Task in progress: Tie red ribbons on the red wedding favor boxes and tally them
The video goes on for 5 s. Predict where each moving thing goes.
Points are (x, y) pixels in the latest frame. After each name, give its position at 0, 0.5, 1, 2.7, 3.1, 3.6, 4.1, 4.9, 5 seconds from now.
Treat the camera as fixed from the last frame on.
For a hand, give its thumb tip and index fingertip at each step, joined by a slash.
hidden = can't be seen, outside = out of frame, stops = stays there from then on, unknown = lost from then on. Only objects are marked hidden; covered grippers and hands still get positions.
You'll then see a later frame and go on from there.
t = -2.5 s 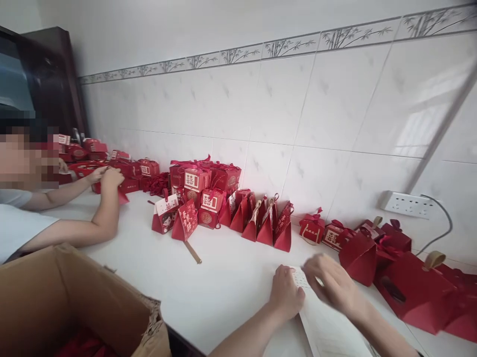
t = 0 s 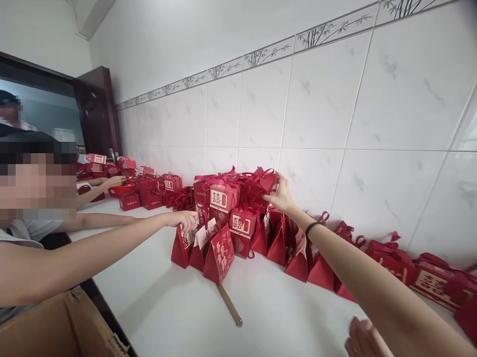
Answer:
red favor box with round gold emblem and bow: (262, 186) outside outside hidden (396, 302) (383, 302) (377, 298) stops
right hand: (263, 195)/(275, 173) outside/(460, 322) outside unknown

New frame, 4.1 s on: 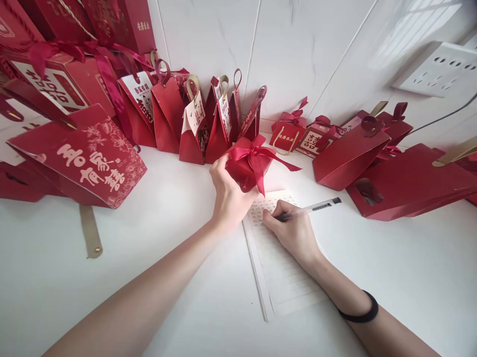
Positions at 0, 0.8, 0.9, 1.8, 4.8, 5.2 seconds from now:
black and clear pen: (307, 209) (310, 209) (308, 210) (316, 211) (342, 233) (320, 218)
left hand: (265, 185)/(233, 153) (264, 186)/(235, 153) (264, 187)/(235, 153) (265, 187)/(234, 153) (24, 198)/(13, 195) (264, 206)/(265, 201)
right hand: (266, 212)/(280, 225) (269, 214)/(284, 224) (268, 215)/(284, 225) (274, 208)/(290, 220) (286, 209)/(293, 218) (281, 209)/(291, 222)

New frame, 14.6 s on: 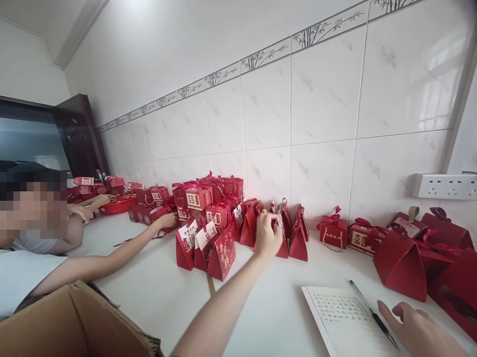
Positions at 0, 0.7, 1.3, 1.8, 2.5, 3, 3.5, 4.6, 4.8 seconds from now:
red favor box with white label, bow and cord handles: (198, 197) (198, 198) (198, 193) (216, 224) (279, 333) (279, 337) (280, 334) (283, 338) (282, 338)
left hand: (274, 227)/(280, 220) (202, 198)/(185, 193) (205, 196)/(184, 186) unknown
right hand: (383, 304)/(395, 323) (362, 299)/(369, 313) (358, 297)/(363, 311) (350, 298)/(358, 316) (332, 306)/(338, 321) outside/(293, 343) (327, 325)/(317, 319) (303, 327)/(303, 291) outside/(292, 296)

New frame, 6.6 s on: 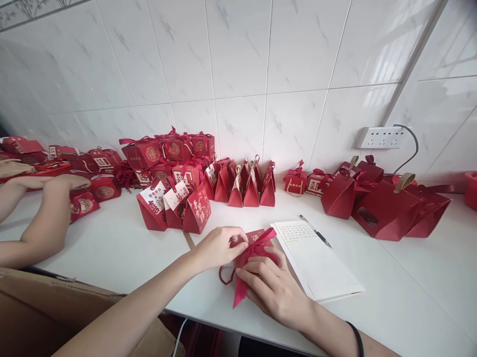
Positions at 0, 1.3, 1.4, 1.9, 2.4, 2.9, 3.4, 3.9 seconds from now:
left hand: (245, 244)/(246, 247) (256, 247)/(253, 249) (256, 246)/(254, 248) (255, 246)/(253, 248) (255, 246)/(252, 250) (256, 242)/(251, 245) (241, 234)/(235, 243) (237, 234)/(233, 241)
right hand: (246, 282)/(238, 272) (269, 288)/(263, 261) (275, 277)/(269, 257) (281, 267)/(275, 260) (288, 263)/(281, 275) (288, 242)/(280, 242) (267, 228)/(276, 244) (270, 235)/(275, 249)

